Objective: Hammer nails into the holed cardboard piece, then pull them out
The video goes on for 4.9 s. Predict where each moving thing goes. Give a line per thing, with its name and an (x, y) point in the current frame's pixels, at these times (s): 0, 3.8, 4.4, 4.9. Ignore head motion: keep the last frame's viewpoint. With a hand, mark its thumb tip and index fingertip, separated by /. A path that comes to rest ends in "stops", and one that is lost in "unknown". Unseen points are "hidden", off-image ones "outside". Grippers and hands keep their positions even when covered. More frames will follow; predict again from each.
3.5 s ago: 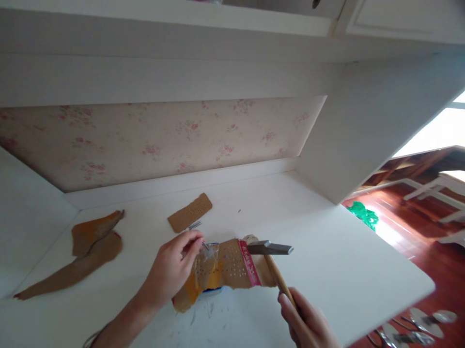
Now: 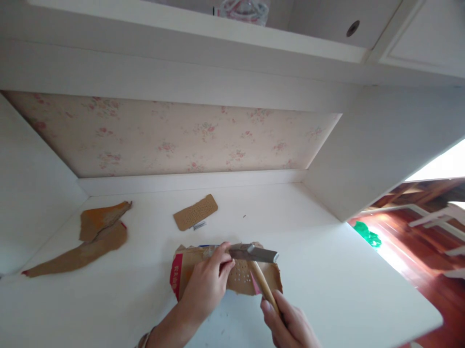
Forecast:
left hand: (230, 262)/(233, 245) (222, 250)/(216, 256) (199, 229)/(193, 227) (198, 229)/(196, 231)

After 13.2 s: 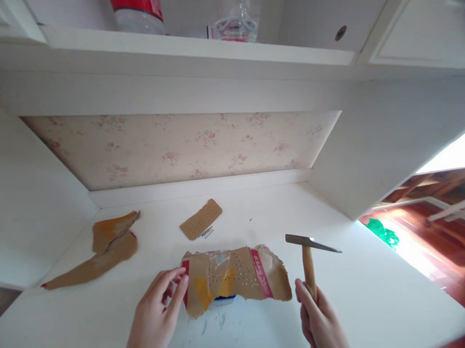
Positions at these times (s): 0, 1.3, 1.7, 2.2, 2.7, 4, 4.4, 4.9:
hammer with wooden handle: (307, 252) (302, 263) (300, 264) (299, 264) (299, 263) (295, 256) (295, 257) (301, 256)
thin metal nail: hidden hidden (231, 244) (242, 242) stops
left hand: (187, 281)/(185, 275) (200, 236)/(203, 238) (207, 236)/(204, 234) (207, 237)/(207, 237) (207, 240)/(204, 241) (175, 257)/(174, 268) (177, 256)/(177, 266) (179, 254)/(181, 264)
right hand: (296, 279)/(300, 299) (297, 291)/(297, 315) (296, 290)/(297, 313) (296, 291)/(296, 312) (298, 291)/(296, 312) (275, 285)/(285, 300) (276, 289)/(287, 302) (280, 288)/(290, 300)

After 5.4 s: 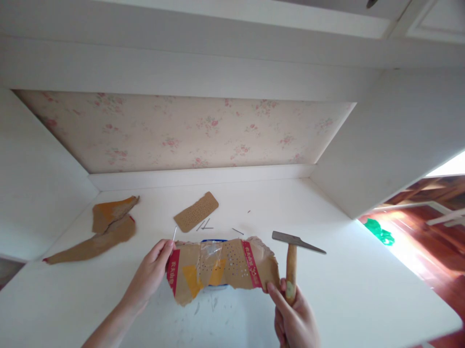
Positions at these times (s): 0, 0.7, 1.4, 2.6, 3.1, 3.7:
hammer with wooden handle: (293, 249) (299, 255) (301, 257) (301, 255) (278, 253) (251, 250)
left hand: (175, 241)/(177, 250) (219, 247)/(223, 246) (231, 248)/(236, 247) (232, 247)/(236, 249) (235, 250)/(241, 249) (235, 250)/(240, 257)
right hand: (270, 279)/(279, 292) (285, 280)/(277, 294) stops

